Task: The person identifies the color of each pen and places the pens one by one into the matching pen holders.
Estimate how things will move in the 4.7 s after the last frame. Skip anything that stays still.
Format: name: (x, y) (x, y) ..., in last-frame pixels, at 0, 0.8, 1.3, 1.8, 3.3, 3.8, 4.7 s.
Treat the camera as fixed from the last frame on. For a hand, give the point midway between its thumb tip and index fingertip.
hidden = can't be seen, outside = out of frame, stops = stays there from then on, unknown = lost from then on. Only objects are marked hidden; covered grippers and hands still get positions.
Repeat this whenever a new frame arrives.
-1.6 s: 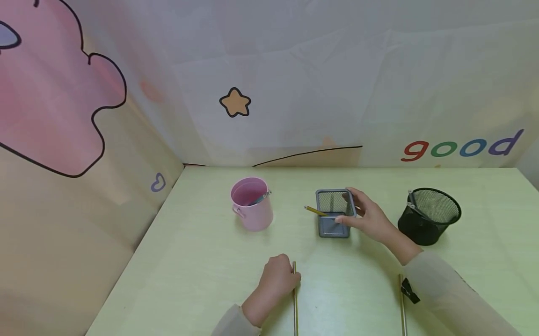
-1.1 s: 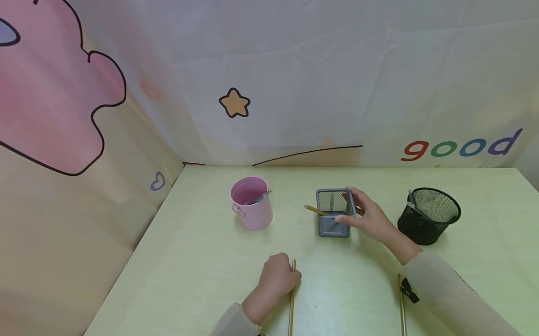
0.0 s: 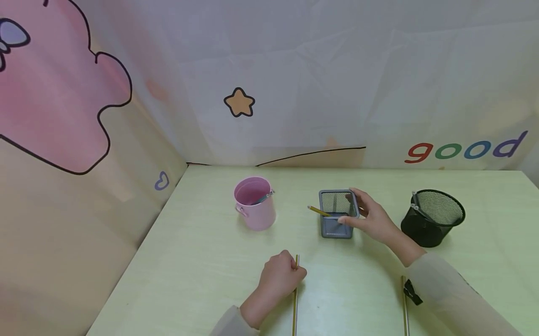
yellow pencil: (296, 298) (301, 295) (303, 292) (304, 289) (310, 272) (312, 260) (301, 237)
left hand: (297, 264) (304, 259) (305, 256) (305, 251) (307, 246) (304, 244) (290, 231)

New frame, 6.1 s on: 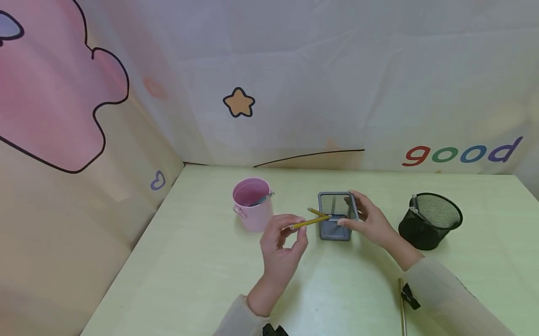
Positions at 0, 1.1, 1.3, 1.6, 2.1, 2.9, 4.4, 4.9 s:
yellow pencil: (312, 221) (324, 217) (326, 217) (327, 217) (328, 216) stops
left hand: (304, 220) (316, 216) (317, 215) (319, 215) (321, 215) (316, 218) (316, 211) (323, 208)

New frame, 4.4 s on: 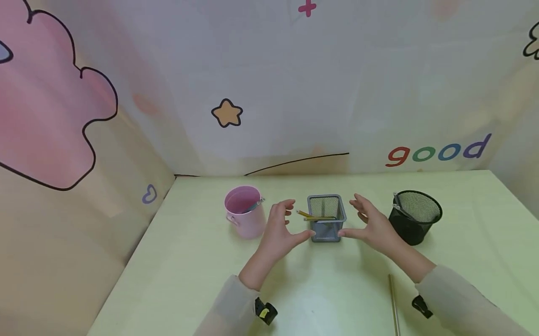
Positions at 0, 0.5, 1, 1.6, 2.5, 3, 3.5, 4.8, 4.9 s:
yellow pencil: (393, 308) (393, 308) (393, 308) (395, 306) (394, 308) (395, 305) (394, 295) (375, 241) (373, 234)
left hand: (305, 213) (312, 210) (315, 210) (320, 206) stops
right hand: (345, 210) (362, 226) (381, 260) (385, 284) (387, 286) (387, 284) (386, 271) (381, 223) (381, 218)

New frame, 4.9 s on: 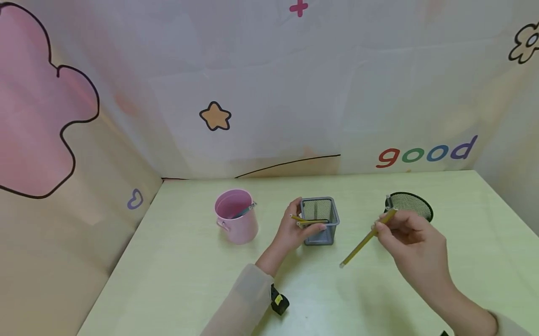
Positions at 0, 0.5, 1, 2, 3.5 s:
yellow pencil: (367, 239) (361, 217) (352, 215) (339, 221) (331, 217)
right hand: (374, 222) (370, 209) (359, 211) (347, 221) (340, 212)

